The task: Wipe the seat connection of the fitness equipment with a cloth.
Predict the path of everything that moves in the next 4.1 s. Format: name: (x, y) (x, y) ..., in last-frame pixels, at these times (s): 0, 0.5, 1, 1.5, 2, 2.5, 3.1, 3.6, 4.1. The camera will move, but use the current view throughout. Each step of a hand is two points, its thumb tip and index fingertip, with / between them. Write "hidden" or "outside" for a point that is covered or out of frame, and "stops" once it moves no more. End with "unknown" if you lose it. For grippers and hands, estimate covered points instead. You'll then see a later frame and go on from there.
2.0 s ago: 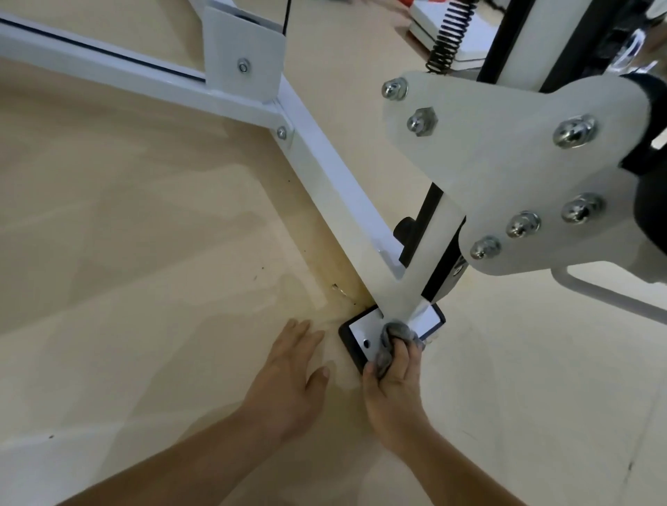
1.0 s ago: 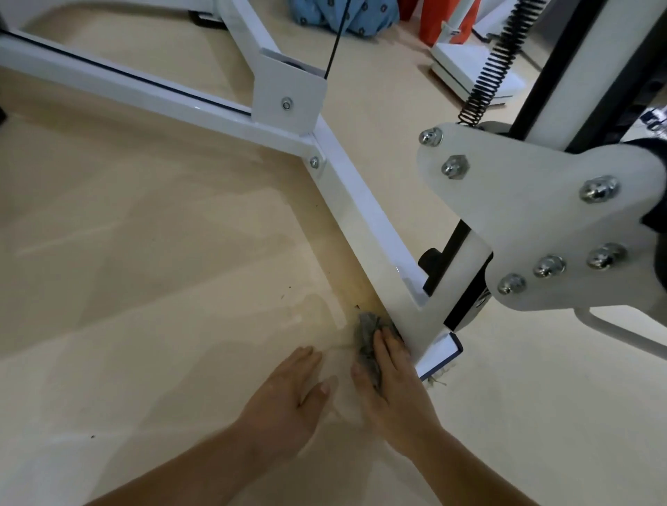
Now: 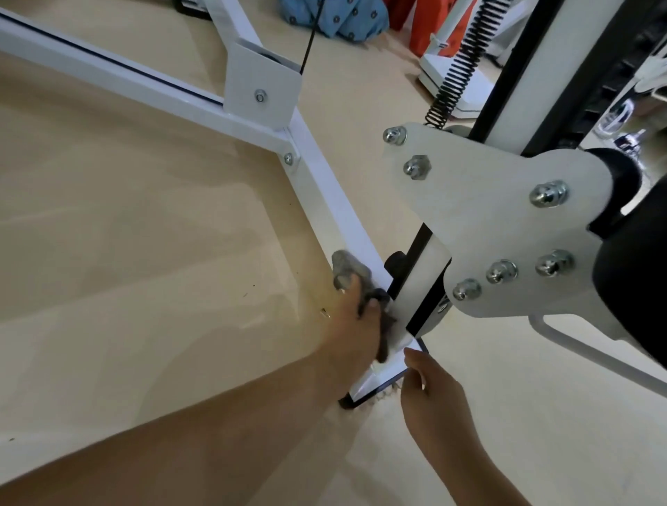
gray cleaning cloth: (363, 291) (380, 325) (398, 359) (335, 305) (330, 195) (345, 214) (293, 135) (298, 132) (309, 145)
right hand: (414, 375)/(400, 352) (432, 368)/(421, 342) (422, 388)/(397, 355) (341, 295)/(336, 282) (307, 210)/(340, 191) (307, 238)/(358, 219) (277, 154)/(301, 130) (282, 148)/(306, 131) (297, 163)/(317, 143)

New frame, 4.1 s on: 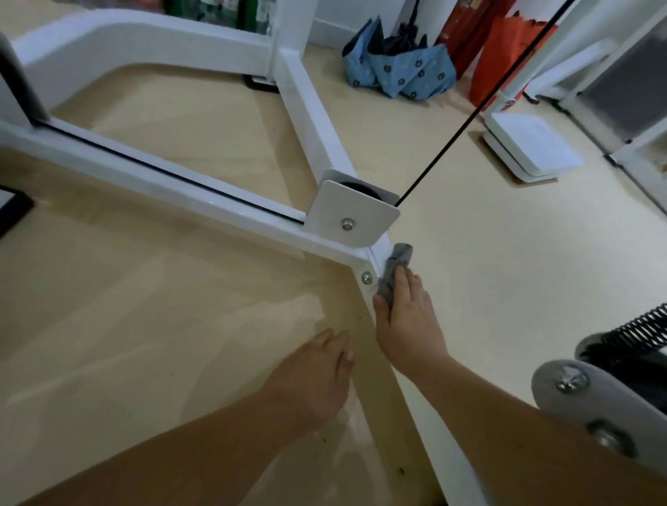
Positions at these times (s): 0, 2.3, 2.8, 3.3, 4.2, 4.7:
gray cleaning cloth: (394, 270) (413, 384) (414, 389) (414, 379) (362, 358) (354, 232)
left hand: (351, 350)/(349, 327) (413, 403)/(415, 421) (415, 420)/(423, 439) (409, 403)/(426, 414) (353, 365)/(362, 362) (259, 225)/(264, 214)
right hand: (380, 295)/(401, 266) outside/(430, 501) outside outside (377, 336)/(347, 343) (372, 217)/(383, 219)

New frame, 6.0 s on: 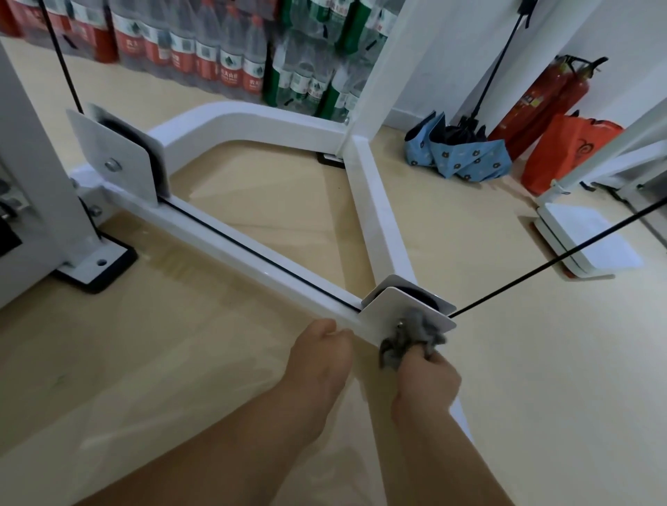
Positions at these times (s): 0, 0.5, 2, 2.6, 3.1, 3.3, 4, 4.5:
gray cleaning cloth: (411, 336) (364, 325) (392, 305) (423, 333) (378, 325) (332, 293) (225, 229) (221, 230)
left hand: (347, 330)/(336, 317) (374, 328)/(372, 332) (412, 289)/(376, 298) (432, 337)/(440, 331) (378, 343)/(386, 329) (318, 326)/(341, 302) (179, 273)/(161, 256) (166, 274)/(151, 252)
right hand: (414, 335)/(397, 348) (395, 371)/(375, 353) (475, 340)/(451, 331) (475, 356)/(456, 352) (372, 331)/(377, 318) (331, 297)/(335, 279) (195, 248)/(222, 216) (193, 251)/(223, 220)

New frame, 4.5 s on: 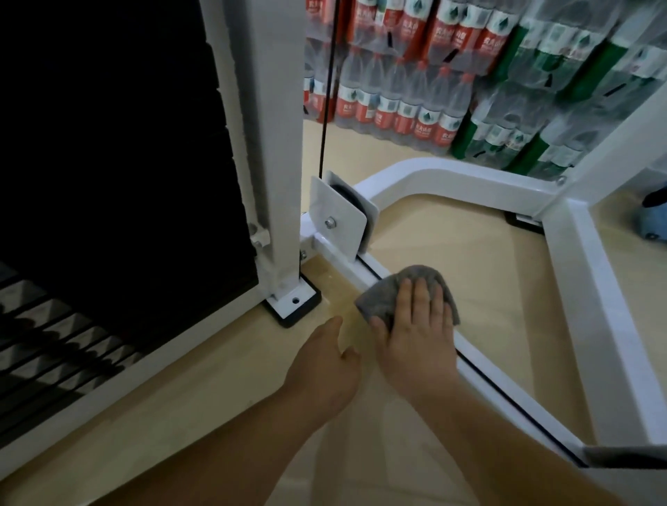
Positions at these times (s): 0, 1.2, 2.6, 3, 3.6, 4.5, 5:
gray cleaning cloth: (407, 298) (380, 367) (383, 307) (466, 394) (530, 457) (354, 329) (343, 207)
left hand: (355, 339)/(342, 309) (380, 335)/(354, 314) (385, 301)/(377, 294) (479, 392)/(438, 364) (553, 482)/(519, 453) (340, 306)/(350, 302) (346, 200)/(334, 183)
right hand: (377, 316)/(409, 286) (382, 376)/(361, 349) (446, 307)/(423, 296) outside outside (400, 318)/(389, 343) (370, 262)/(359, 283)

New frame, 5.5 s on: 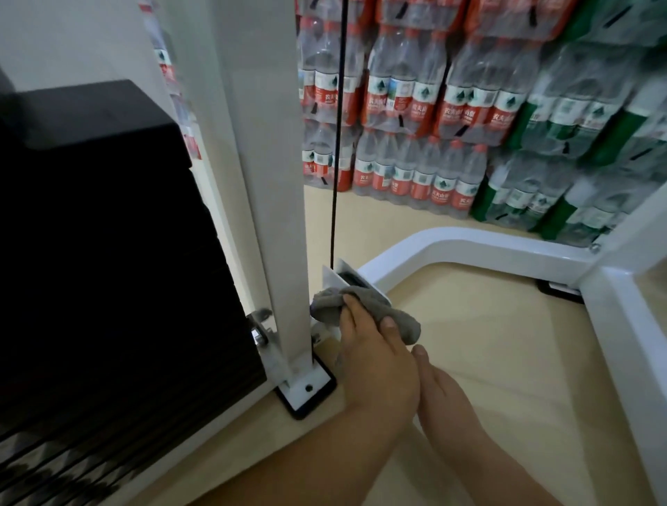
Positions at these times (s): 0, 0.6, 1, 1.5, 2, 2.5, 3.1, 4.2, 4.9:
gray cleaning cloth: (365, 313) (365, 388) (361, 344) (370, 335) (355, 301) (378, 414) (335, 432) (285, 463) (209, 466)
left hand: (382, 314)/(347, 284) (346, 358)/(358, 365) (349, 319)/(360, 317) (364, 301)/(367, 315) (338, 289)/(332, 277) (346, 365)/(366, 371) (276, 438)/(279, 414) outside/(203, 477) outside
right hand: (419, 345)/(376, 364) (417, 339)/(379, 360) (413, 344)/(385, 372) (413, 345)/(391, 380) (418, 333)/(380, 363) (413, 333)/(378, 358) (328, 409)/(333, 405) (266, 465)/(266, 433) (164, 467)/(214, 413)

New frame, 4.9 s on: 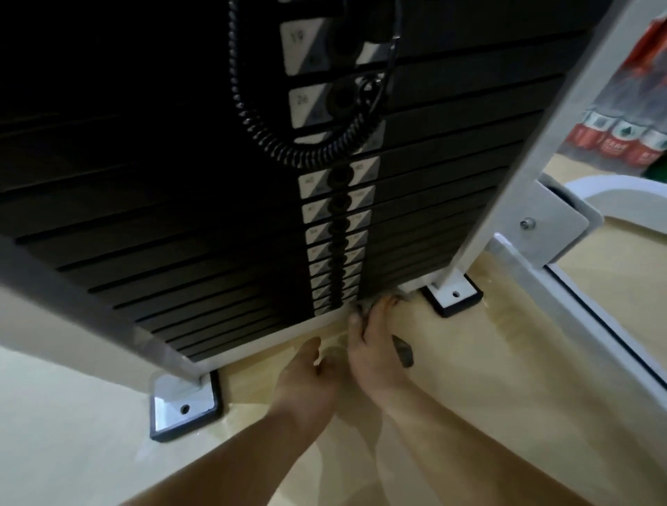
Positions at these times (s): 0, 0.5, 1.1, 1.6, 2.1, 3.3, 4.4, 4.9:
gray cleaning cloth: (384, 321) (321, 343) (227, 385) (119, 479) (138, 422) (90, 426) (121, 370) (145, 452)
left hand: (332, 350)/(318, 330) (241, 404)/(251, 380) (128, 448)/(147, 417) outside/(135, 447) (166, 446)/(172, 418) (67, 417)/(82, 389) (151, 394)/(159, 356) (160, 482)/(180, 434)
right hand: (352, 310)/(386, 286) (289, 341)/(328, 313) (193, 391)/(222, 359) (119, 442)/(100, 426) (197, 411)/(197, 431) (173, 414)/(170, 415) (179, 405)/(176, 397) (171, 401)/(196, 415)

